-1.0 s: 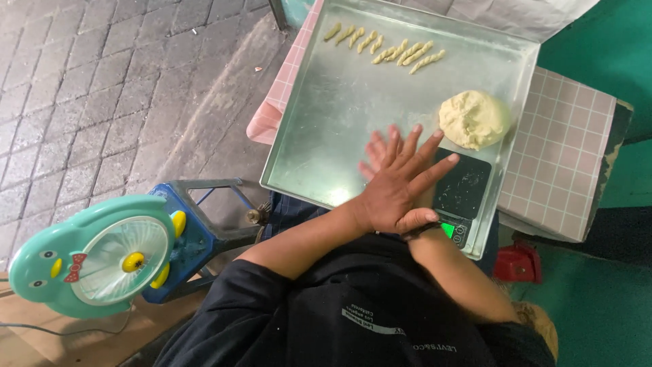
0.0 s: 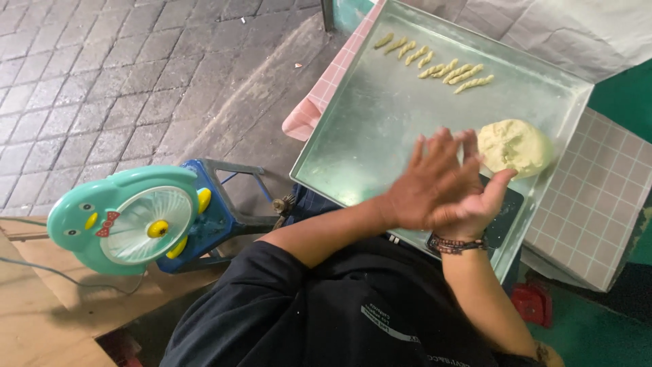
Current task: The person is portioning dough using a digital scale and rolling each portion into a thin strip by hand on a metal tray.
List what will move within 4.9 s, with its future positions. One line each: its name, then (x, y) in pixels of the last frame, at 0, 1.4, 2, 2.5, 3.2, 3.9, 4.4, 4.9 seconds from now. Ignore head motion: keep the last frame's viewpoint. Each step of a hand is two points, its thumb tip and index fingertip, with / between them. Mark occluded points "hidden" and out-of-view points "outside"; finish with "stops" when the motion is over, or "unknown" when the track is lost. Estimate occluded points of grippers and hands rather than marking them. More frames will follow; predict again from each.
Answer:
small dough piece: (448, 194) (439, 187) (431, 200) (427, 191) (448, 199) (447, 201) (465, 214) (465, 210)
left hand: (469, 216)/(481, 157) (469, 206)/(477, 149) (478, 232)/(499, 169) (462, 202)/(476, 144) (478, 226)/(502, 164) (472, 209)/(495, 146) (478, 242)/(517, 183) (476, 241)/(508, 183)
right hand: (513, 176)/(471, 130) (451, 158)/(408, 127) (477, 163)/(430, 129) (506, 188)/(479, 137) (503, 177)/(475, 140) (499, 176)/(447, 139) (532, 189)/(502, 135) (515, 163)/(476, 126)

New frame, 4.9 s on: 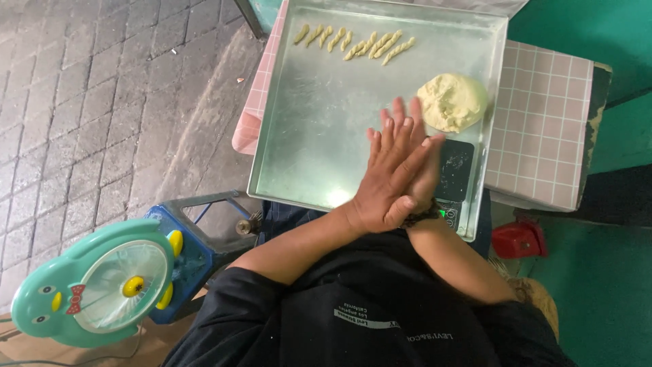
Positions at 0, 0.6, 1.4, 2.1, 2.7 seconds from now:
small dough piece: (401, 178) (373, 172) (376, 173) (382, 178) (390, 173)
left hand: (415, 206)/(428, 141) (393, 171)/(396, 100) (403, 188)/(412, 114) (417, 201)/(425, 128) (418, 202)/(426, 129)
right hand: (436, 118)/(390, 93) (399, 136)/(350, 126) (442, 132)/(396, 98) (426, 129)/(371, 95) (434, 121)/(386, 96)

